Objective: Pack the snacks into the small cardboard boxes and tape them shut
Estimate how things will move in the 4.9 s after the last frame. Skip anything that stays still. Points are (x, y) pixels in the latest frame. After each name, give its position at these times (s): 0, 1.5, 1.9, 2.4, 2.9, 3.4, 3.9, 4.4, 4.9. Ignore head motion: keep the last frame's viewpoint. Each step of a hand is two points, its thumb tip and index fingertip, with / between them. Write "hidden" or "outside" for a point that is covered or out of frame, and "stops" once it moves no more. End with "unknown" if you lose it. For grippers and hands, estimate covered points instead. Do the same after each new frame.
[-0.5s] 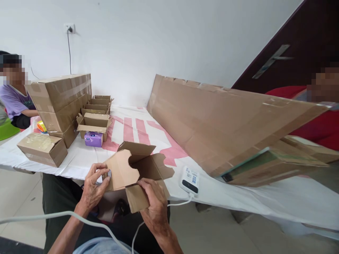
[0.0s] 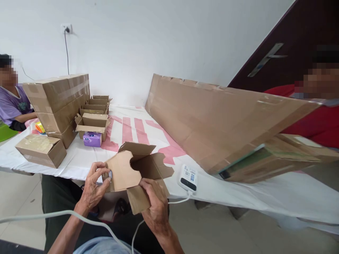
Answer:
left hand: (108, 177)/(111, 174) (110, 177)/(113, 173) (110, 177)/(114, 173) (110, 177)/(113, 175) (111, 172)/(115, 174) (114, 174)/(117, 172) (117, 172)/(120, 169) stops
right hand: (141, 191)/(137, 183) (142, 193)/(140, 184) (143, 193)/(140, 184) (144, 193)/(140, 185) (144, 194)/(141, 184) (146, 193)/(143, 186) (152, 194)/(147, 185) (153, 195)/(147, 185) (152, 192)/(147, 184)

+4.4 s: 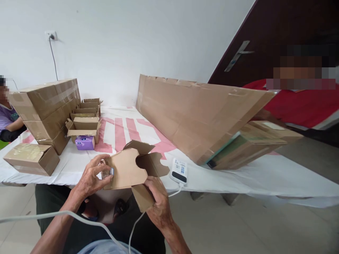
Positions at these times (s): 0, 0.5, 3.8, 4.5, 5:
small open cardboard box: (138, 173) (138, 173) (113, 132) stops
small cardboard box with yellowish tape: (32, 159) (32, 159) (60, 159) (98, 163) (99, 158)
left hand: (109, 173)/(111, 172) (110, 175)/(112, 172) (55, 155)/(45, 153) (77, 158)/(80, 158) unknown
right hand: (144, 192)/(138, 183) (143, 190)/(138, 182) (138, 160)/(136, 157) (121, 159)/(115, 157) (122, 153)/(114, 153)

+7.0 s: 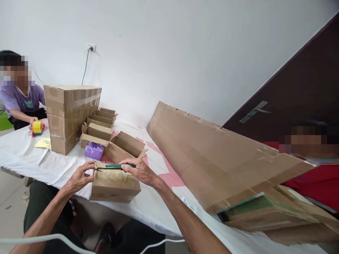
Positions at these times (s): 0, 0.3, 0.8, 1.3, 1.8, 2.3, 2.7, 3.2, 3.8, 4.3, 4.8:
small cardboard box with yellowish tape: (114, 183) (113, 183) (111, 183) (110, 184) (110, 184) (110, 183) (111, 182) (112, 181) (108, 178) (107, 182) (107, 185)
green utility knife: (118, 167) (116, 166) (112, 164) (109, 165) (110, 165) (143, 168) (152, 187) (147, 184) (159, 196) stops
left hand: (98, 178)/(100, 172) (94, 176)/(98, 169) (92, 176)/(96, 169) (93, 176)/(97, 169) (93, 176)/(96, 169) (93, 176)/(95, 169) (92, 174)/(95, 163) (93, 190)/(96, 158) (89, 167)/(90, 157) (90, 188)/(86, 169) (90, 197)/(89, 170)
right hand: (121, 167)/(119, 170) (121, 166)/(119, 170) (117, 164)/(117, 168) (114, 163)/(113, 167) (114, 163)/(115, 168) (148, 165)/(151, 171) (154, 190)/(152, 188) (138, 179)/(137, 174) (137, 177)/(135, 167) (125, 183)/(125, 187) unknown

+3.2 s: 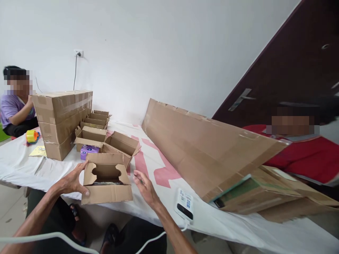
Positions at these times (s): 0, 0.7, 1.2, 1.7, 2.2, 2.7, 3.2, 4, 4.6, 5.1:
green utility knife: (141, 181) (153, 190) stops
white Super Meal snack packet: (106, 183) (106, 183) (106, 183) (101, 182) (97, 181) (98, 180) (104, 174) (105, 160) (110, 162) (112, 154)
left hand: (89, 193)/(91, 161) (83, 171)/(85, 160) (86, 191)/(81, 173) (87, 200)/(84, 173) (89, 197)/(87, 174) (91, 195)/(90, 172) (90, 190)/(89, 166) (94, 166)/(93, 159) (91, 159)/(95, 152) (100, 152)/(98, 149)
right hand: (133, 177)/(133, 172) (132, 175)/(130, 166) (120, 183)/(121, 186) unknown

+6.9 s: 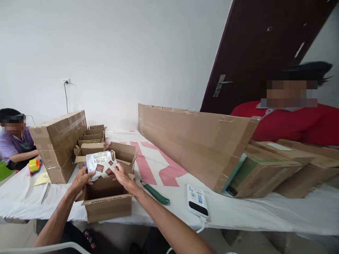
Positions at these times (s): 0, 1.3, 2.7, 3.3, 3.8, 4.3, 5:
small open cardboard box: (122, 155) (122, 155) (122, 155) (122, 155) (123, 154) (133, 151) (132, 155)
small cardboard box with yellowish tape: (108, 199) (108, 199) (106, 201) (118, 201) stops
white Super Meal snack packet: (101, 165) (101, 160) (65, 149) (69, 173) (83, 180) (94, 174) (95, 175)
left hand: (98, 172)/(96, 172) (98, 167)/(95, 166) (67, 160)/(60, 156) (68, 183)/(61, 181) (80, 187)/(75, 185) (91, 181)/(88, 179) (94, 183)/(92, 179)
right hand: (110, 166)/(111, 166) (109, 165)/(111, 162) (120, 228)/(112, 210) (135, 205)/(125, 191) (128, 166)/(126, 161) (147, 161)/(141, 156) (149, 163)/(144, 164)

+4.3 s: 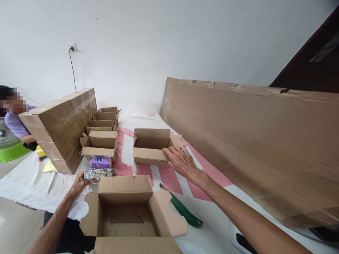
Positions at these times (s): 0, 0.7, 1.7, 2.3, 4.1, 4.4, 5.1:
small open cardboard box: (153, 147) (151, 153) (152, 152) (128, 155) (97, 150) stops
small cardboard box with yellowish tape: (129, 216) (129, 216) (129, 216) (129, 216) hidden (109, 199) (111, 198)
green utility knife: (184, 210) (184, 210) (184, 210) (184, 210) (184, 210) (184, 210) (189, 195)
white Super Meal snack packet: (99, 174) (101, 175) (114, 149) (94, 178) (96, 167) stops
left hand: (96, 180)/(93, 175) (99, 184)/(97, 177) (109, 153)/(110, 148) (91, 184)/(91, 180) (79, 175)/(76, 169) (87, 228)/(80, 196) (87, 228)/(76, 199)
right hand: (170, 159)/(162, 152) (172, 164)/(165, 163) (176, 169)/(164, 165) (146, 161)/(142, 163) unknown

